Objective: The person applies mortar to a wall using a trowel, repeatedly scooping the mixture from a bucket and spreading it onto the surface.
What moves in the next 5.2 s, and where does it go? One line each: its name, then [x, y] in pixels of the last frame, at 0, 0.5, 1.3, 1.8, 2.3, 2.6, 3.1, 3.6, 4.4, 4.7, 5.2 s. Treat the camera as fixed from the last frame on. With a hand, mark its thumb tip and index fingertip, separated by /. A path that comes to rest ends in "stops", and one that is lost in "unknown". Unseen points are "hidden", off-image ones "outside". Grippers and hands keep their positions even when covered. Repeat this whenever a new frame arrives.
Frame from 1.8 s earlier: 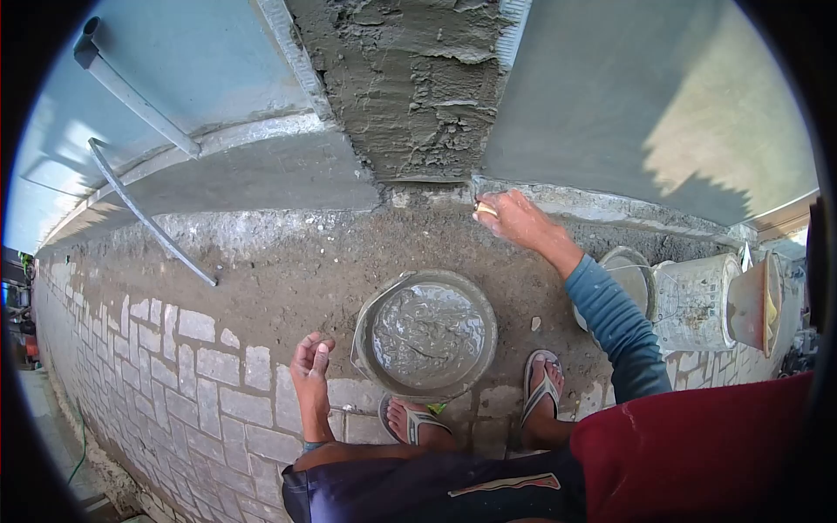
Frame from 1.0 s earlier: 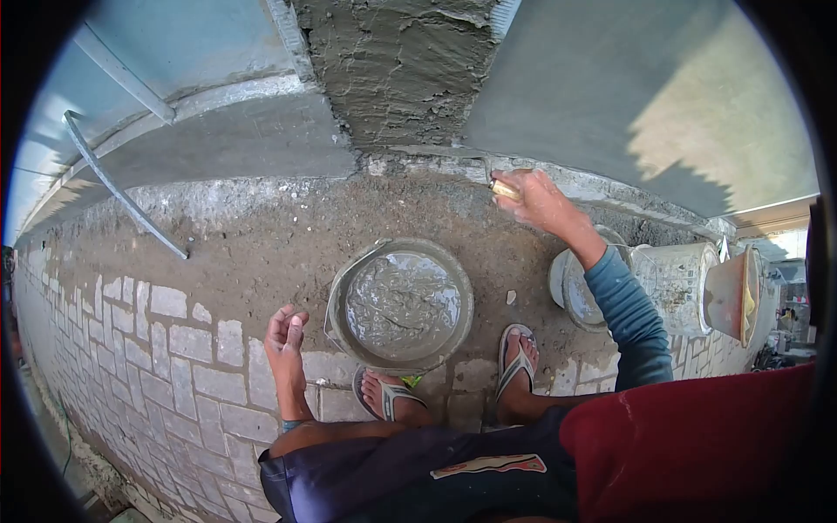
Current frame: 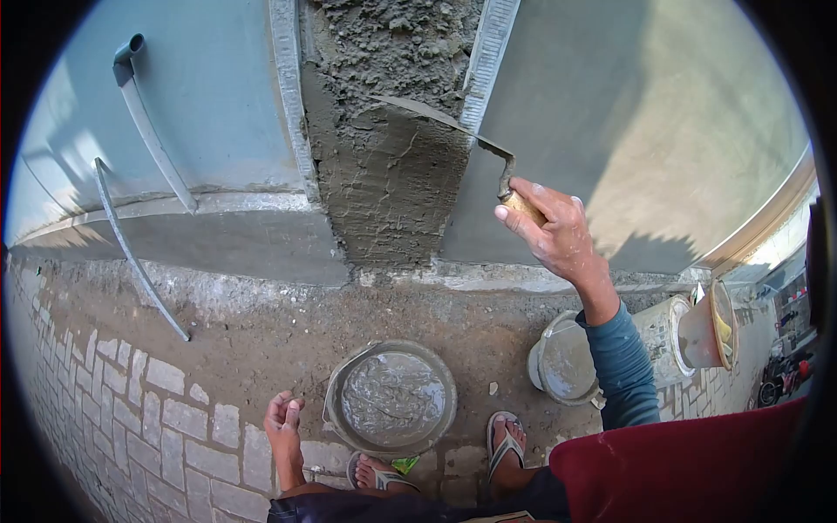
metal trowel with wooden handle: [479, 139] [491, 123] [439, 207] [402, 246] [408, 230] [397, 244] [413, 202] [384, 221] [390, 242] [398, 214] [429, 165]
left hand: [294, 398]/[289, 391] [286, 413]/[281, 405] [293, 410]/[289, 404] stops
right hand: [502, 206]/[511, 178] [519, 167]/[501, 174] [466, 249]/[471, 240] [424, 274]/[429, 260] [432, 268]/[441, 249] [417, 276]/[427, 259] [439, 245]/[446, 228] [406, 266]/[414, 247] [421, 281]/[424, 259] [428, 261]/[432, 237] [455, 228]/[464, 201]

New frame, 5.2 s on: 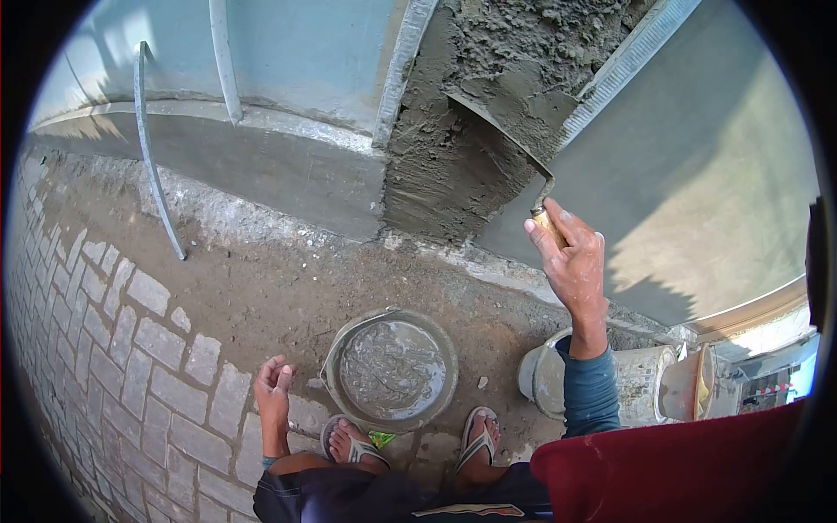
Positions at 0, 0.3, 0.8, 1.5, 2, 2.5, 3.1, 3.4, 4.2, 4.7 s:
metal trowel with wooden handle: [527, 153] [555, 143] [486, 178] [474, 194] [558, 138] [559, 129] [583, 130] [466, 179] [455, 168] [464, 149]
left hand: [287, 365]/[283, 357] [285, 364]/[283, 355] [287, 364]/[283, 355] [284, 356]/[280, 348] [274, 359]/[271, 350] [205, 396]/[192, 393] stops
right hand: [534, 220]/[547, 198] [556, 214]/[572, 194] [464, 237]/[475, 222] [489, 242]/[500, 223] [557, 207]/[573, 192] [565, 197]/[578, 181] [593, 189]/[607, 170] [466, 230]/[481, 217] [470, 204]/[473, 225] [479, 186]/[489, 215]

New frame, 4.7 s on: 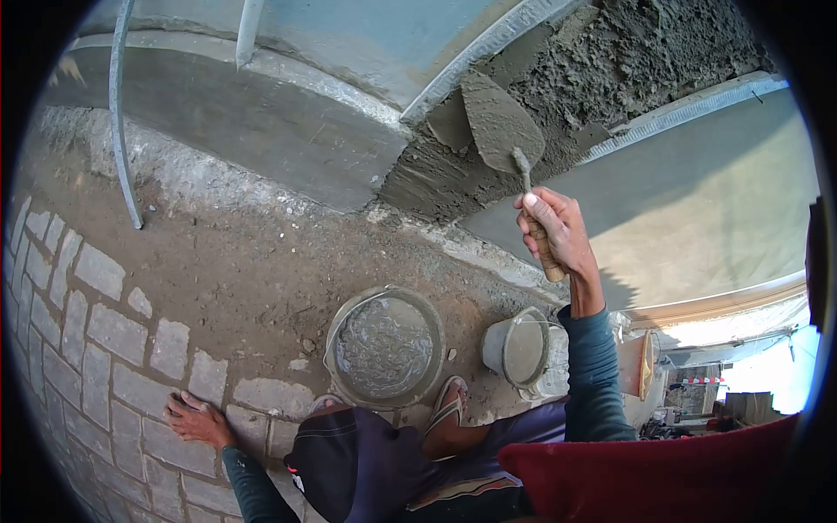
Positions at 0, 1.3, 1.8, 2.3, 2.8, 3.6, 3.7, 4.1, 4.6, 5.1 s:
metal trowel with wooden handle: [517, 153] [564, 150] [436, 210] [607, 159] [432, 231] [535, 246] [509, 246] [484, 237] [605, 193] [494, 239]
left hand: [182, 390]/[167, 394] [184, 389]/[167, 393] [183, 393]/[167, 397] [185, 390]/[169, 394] [184, 390]/[169, 395] [308, 380]/[313, 372] [302, 385]/[309, 377] [277, 388]/[283, 381] [278, 369]/[284, 363] [275, 348]/[279, 342]
right hand: [528, 191]/[526, 215] [572, 195]/[564, 207] [446, 235]/[451, 247] [608, 193]/[592, 206] [444, 257]/[444, 254] [555, 284]/[554, 276] [526, 276]/[529, 272] [496, 267]/[500, 254] [594, 234]/[604, 225] [503, 267]/[512, 255]

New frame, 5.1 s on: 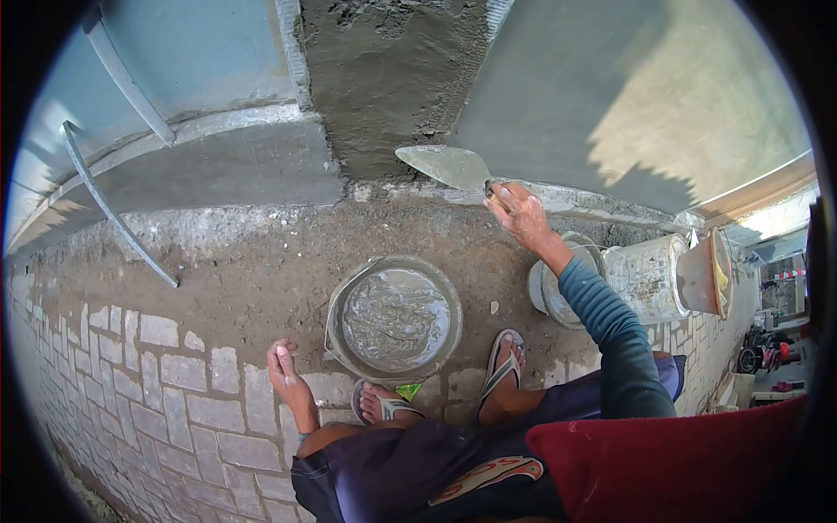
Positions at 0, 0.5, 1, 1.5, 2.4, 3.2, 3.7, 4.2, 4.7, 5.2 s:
metal trowel with wooden handle: [466, 173] [503, 124] [567, 41] [524, 43] [549, 68] [463, 135] [574, 36] [545, 55] [533, 50] [431, 130]
left hand: [277, 345]/[286, 339] [279, 354]/[290, 349] [277, 358]/[289, 354] [270, 364]/[282, 361] [271, 367]/[284, 364] [275, 363]/[287, 359] [274, 364]/[288, 361] [272, 366]/[285, 364] stops
right hand: [489, 199]/[493, 183] [521, 165]/[529, 147] [574, 99]/[591, 81] [536, 86]/[524, 97] [547, 116]/[535, 133] [490, 166]/[495, 154] [575, 96]/[587, 89] [544, 98]/[529, 111] [533, 93]/[517, 107] [452, 151]/[468, 165]

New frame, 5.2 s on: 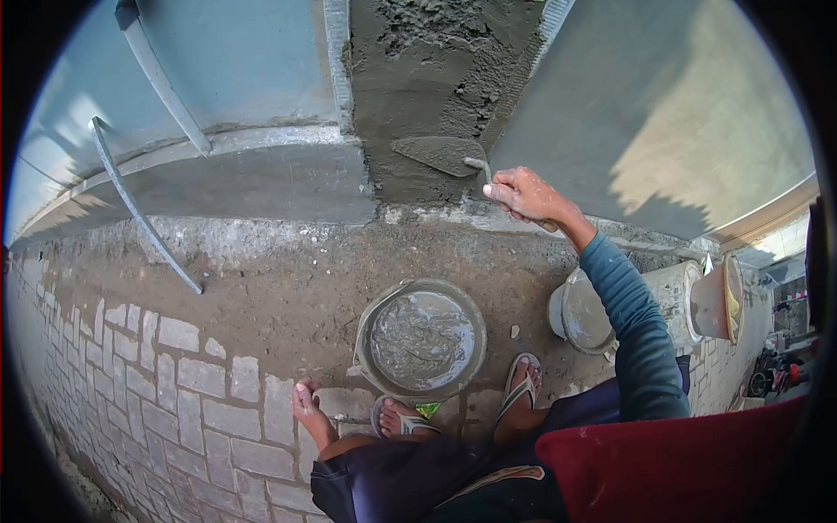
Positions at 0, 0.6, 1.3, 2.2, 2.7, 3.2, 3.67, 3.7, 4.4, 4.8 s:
metal trowel with wooden handle: [467, 161] [511, 69] [408, 169] [526, 115] [556, 106] [562, 130] [446, 324] [441, 332] [440, 322] [447, 321]
left hand: [296, 382]/[308, 379] [306, 378]/[318, 375] [259, 396]/[270, 390] [217, 435]/[226, 424] [230, 430]/[240, 418] [243, 421]/[256, 411] [261, 419]/[273, 408] [266, 417]/[278, 407] [387, 385]/[379, 377] [388, 385]/[381, 378]
right hand: [487, 182]/[501, 196] [531, 112]/[525, 133] [447, 176]/[455, 188] [569, 115]/[573, 144] [602, 116]/[600, 139] [623, 162]/[615, 158] [500, 294]/[496, 305] [495, 301]/[493, 316] [475, 341]/[477, 334] [482, 331]/[492, 326]

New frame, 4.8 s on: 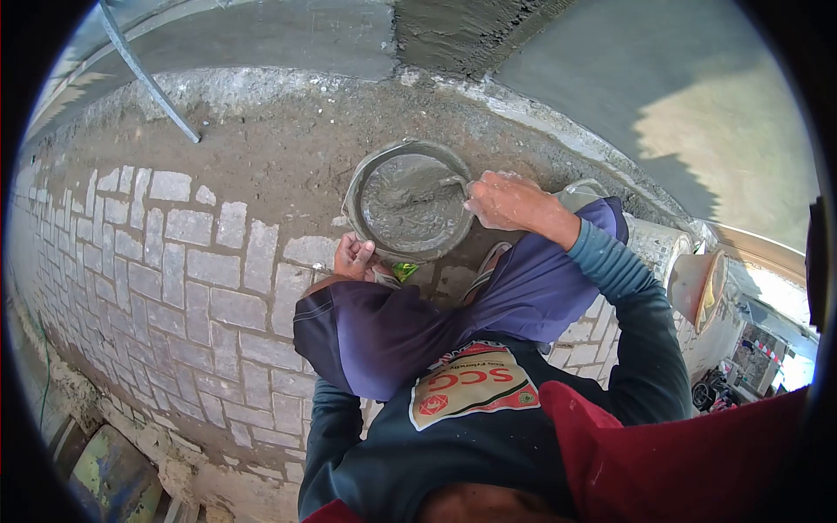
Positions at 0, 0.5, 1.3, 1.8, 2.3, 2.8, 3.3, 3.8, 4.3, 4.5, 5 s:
metal trowel with wooden handle: [442, 184] [457, 199] [457, 198] [469, 63] [444, 80] [463, 58] [451, 78] [469, 59] [471, 71] [458, 82] [492, 50]
left hand: [370, 239]/[366, 231] [356, 242]/[350, 234] [321, 253]/[330, 252] [308, 260]/[320, 257] [301, 254]/[314, 251] [300, 250]/[312, 247] stops
right hand: [474, 203]/[485, 201] [485, 207]/[501, 219] [490, 193]/[507, 206] [507, 45]/[500, 66] [459, 109]/[462, 93] [474, 96]/[488, 84] [470, 114]/[475, 99] [485, 93]/[496, 77] [490, 110]/[496, 92] [473, 119]/[478, 106] [504, 97]/[515, 81]

